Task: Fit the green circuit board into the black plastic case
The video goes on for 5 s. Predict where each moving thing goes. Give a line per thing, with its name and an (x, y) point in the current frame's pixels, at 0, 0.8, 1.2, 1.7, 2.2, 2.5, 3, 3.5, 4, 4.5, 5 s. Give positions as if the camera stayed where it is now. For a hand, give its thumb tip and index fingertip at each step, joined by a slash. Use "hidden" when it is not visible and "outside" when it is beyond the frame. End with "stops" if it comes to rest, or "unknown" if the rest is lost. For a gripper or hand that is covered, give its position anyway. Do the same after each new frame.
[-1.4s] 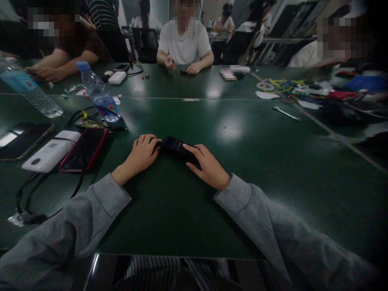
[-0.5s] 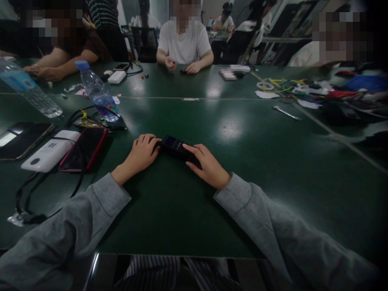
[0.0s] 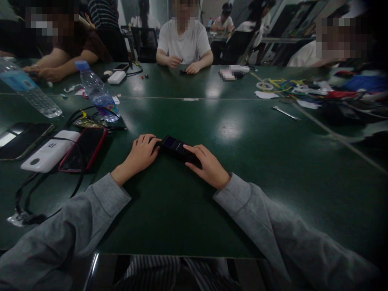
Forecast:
black plastic case: (179, 150) (180, 147) (196, 128) (196, 136) stops
right hand: (188, 163)/(184, 146) (190, 160)/(186, 142) (203, 147)/(207, 126) (202, 149)/(202, 132) stops

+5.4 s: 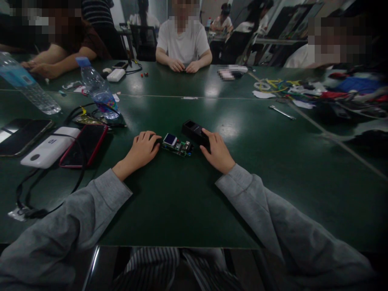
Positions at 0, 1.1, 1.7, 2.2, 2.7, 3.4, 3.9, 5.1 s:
black plastic case: (196, 133) (196, 133) (196, 133) (196, 133) (196, 133) (196, 133) (196, 134) (182, 137)
right hand: (203, 146)/(202, 129) (203, 146)/(202, 129) (202, 146)/(202, 129) (203, 146)/(202, 129) (203, 146)/(202, 129) (202, 147)/(202, 129) (201, 146)/(202, 130) (190, 153)/(192, 136)

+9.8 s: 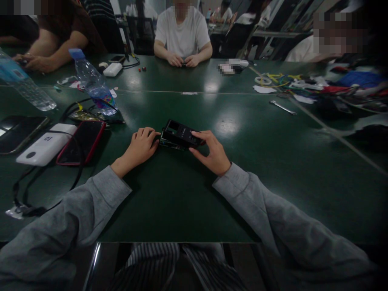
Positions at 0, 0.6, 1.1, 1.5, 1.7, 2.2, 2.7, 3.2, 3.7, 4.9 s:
black plastic case: (182, 134) (182, 134) (182, 135) (182, 135) (182, 135) (182, 135) (182, 135) (182, 135) (194, 124) (199, 129)
right hand: (192, 150)/(192, 133) (192, 149)/(192, 134) (192, 150)/(191, 133) (192, 150)/(192, 133) (192, 150)/(192, 134) (192, 150)/(192, 134) (192, 150)/(192, 134) (192, 150)/(192, 134) (201, 140)/(204, 124) (204, 141)/(205, 127)

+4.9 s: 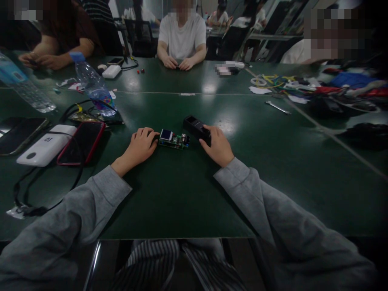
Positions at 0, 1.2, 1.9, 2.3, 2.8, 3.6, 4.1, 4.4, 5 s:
black plastic case: (197, 129) (197, 129) (196, 129) (193, 130) (187, 128) (183, 134) stops
right hand: (202, 140)/(203, 127) (202, 141)/(203, 126) (201, 141)/(202, 127) (199, 142)/(199, 128) (195, 145)/(196, 128) (193, 149)/(193, 131) stops

